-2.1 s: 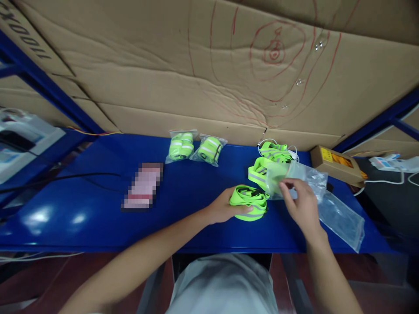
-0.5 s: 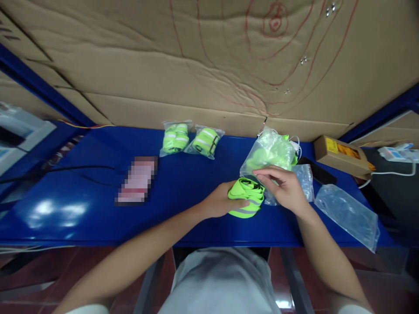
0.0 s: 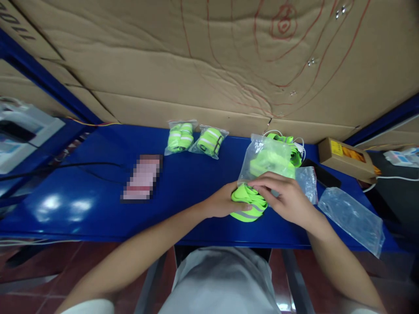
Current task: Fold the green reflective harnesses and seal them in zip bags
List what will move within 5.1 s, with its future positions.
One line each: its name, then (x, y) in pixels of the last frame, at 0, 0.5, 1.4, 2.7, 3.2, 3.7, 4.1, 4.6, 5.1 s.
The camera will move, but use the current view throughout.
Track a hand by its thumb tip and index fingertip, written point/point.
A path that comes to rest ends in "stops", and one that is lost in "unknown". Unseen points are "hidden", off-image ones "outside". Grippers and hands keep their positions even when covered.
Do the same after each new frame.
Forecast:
rolled green reflective harness: (249, 202) (245, 191) (250, 189) (251, 179) (239, 178) (245, 182) (249, 178) (239, 179) (238, 174)
clear zip bag: (266, 162) (263, 160) (258, 147) (240, 140) (221, 146) (230, 158) (235, 153) (222, 160) (229, 162)
left hand: (257, 210)/(258, 191) (251, 199)/(248, 185) (245, 205)/(252, 171) (244, 183)/(242, 160) (241, 175)/(233, 156) (249, 184)/(252, 171) (250, 184)/(252, 171) (248, 187)/(252, 176) (245, 179)/(251, 173)
right hand: (258, 188)/(246, 186) (250, 205)/(232, 196) (249, 193)/(251, 186) (251, 180)/(256, 174) (248, 186)/(258, 180) (256, 186)/(267, 181) (262, 183)/(269, 180) (250, 194)/(258, 178) (243, 192)/(258, 171)

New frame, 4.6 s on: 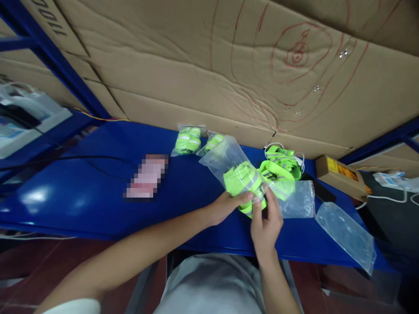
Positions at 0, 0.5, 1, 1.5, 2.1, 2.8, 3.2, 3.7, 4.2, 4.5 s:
rolled green reflective harness: (245, 186) (244, 181) (235, 178) (234, 176) (233, 172) (229, 168) (230, 168) (238, 177) (235, 202) (229, 203)
clear zip bag: (230, 166) (237, 168) (235, 175) (233, 173) (232, 171) (229, 168) (231, 168) (241, 177) (236, 197) (229, 198)
left hand: (255, 194)/(257, 184) (251, 186)/(256, 181) (249, 183)/(254, 187) (242, 175)/(254, 185) (239, 175)/(251, 186) (241, 177)/(253, 188) (245, 179)/(253, 189) (228, 162)/(247, 205) (247, 183)/(249, 182) (238, 174)/(239, 179)
right hand: (255, 202)/(263, 186) (247, 199)/(264, 179) (242, 195)/(250, 180) (243, 193)/(243, 198) (243, 199)/(233, 195) (236, 206)/(228, 195) (226, 205)/(229, 200) (255, 191)/(252, 179) (258, 191)/(262, 194) (260, 181)/(258, 187)

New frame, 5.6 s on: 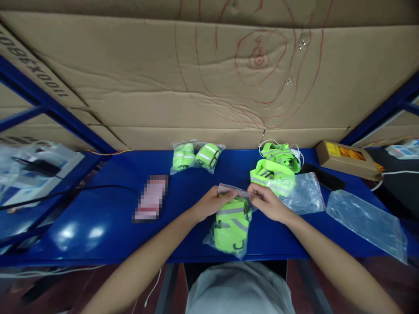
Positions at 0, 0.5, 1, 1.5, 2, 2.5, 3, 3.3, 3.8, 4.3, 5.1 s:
rolled green reflective harness: (232, 225) (231, 230) (232, 235) (234, 241) (234, 245) (234, 247) (237, 229) (235, 221) (235, 206) (227, 195) (229, 196)
clear zip bag: (231, 222) (230, 225) (233, 229) (236, 235) (236, 239) (236, 241) (239, 227) (236, 218) (238, 203) (227, 192) (220, 182)
left hand: (240, 192)/(241, 197) (240, 194)/(241, 201) (244, 212)/(244, 207) (246, 219)/(245, 216) (250, 224)/(245, 222) (252, 223)/(250, 217) (249, 222)/(252, 208) (246, 210)/(245, 202) (240, 192)/(237, 183) (227, 181)/(218, 162) (230, 186)/(227, 172)
right hand: (246, 196)/(252, 200) (245, 200)/(248, 202) (245, 204)/(247, 205) (241, 208)/(245, 208) (236, 206)/(240, 209) (234, 203)/(237, 207) (245, 190)/(247, 196) (245, 187)/(250, 197) (260, 181)/(257, 179) (308, 169)/(309, 172) (264, 192)/(263, 172)

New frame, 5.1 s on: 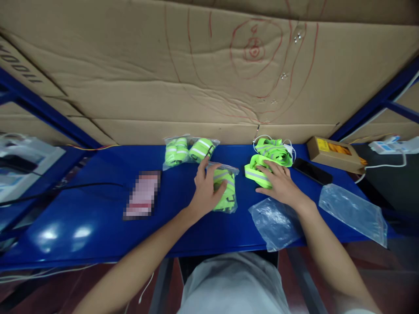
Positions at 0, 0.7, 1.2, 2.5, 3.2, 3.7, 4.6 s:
green reflective harness with black buckle: (262, 172) (267, 175) (250, 186) (248, 196) (223, 195) (223, 190) (234, 203)
left hand: (225, 181)/(221, 167) (227, 184)/(229, 176) (238, 199)/(234, 199) (229, 198)/(233, 201) (218, 192)/(218, 169) (231, 191)/(236, 185) (226, 203)/(226, 161)
right hand: (258, 186)/(257, 167) (273, 166)/(271, 163) unknown

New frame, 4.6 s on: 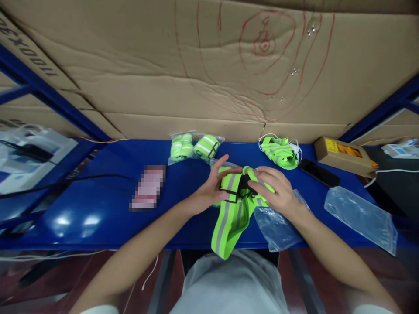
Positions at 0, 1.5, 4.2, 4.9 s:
green reflective harness with black buckle: (238, 199) (246, 187) hidden (237, 177)
left hand: (229, 200)/(231, 158) (237, 195)/(237, 182) unknown
right hand: (255, 188)/(247, 186) (258, 179)/(247, 172) unknown

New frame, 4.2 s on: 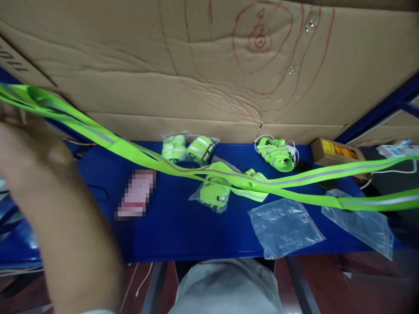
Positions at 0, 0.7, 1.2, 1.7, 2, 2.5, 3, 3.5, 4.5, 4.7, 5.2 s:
green reflective harness with black buckle: hidden (232, 180) (247, 180) (238, 181) (238, 180) (240, 180) (246, 178) (260, 179) (244, 181) (242, 185) (237, 185)

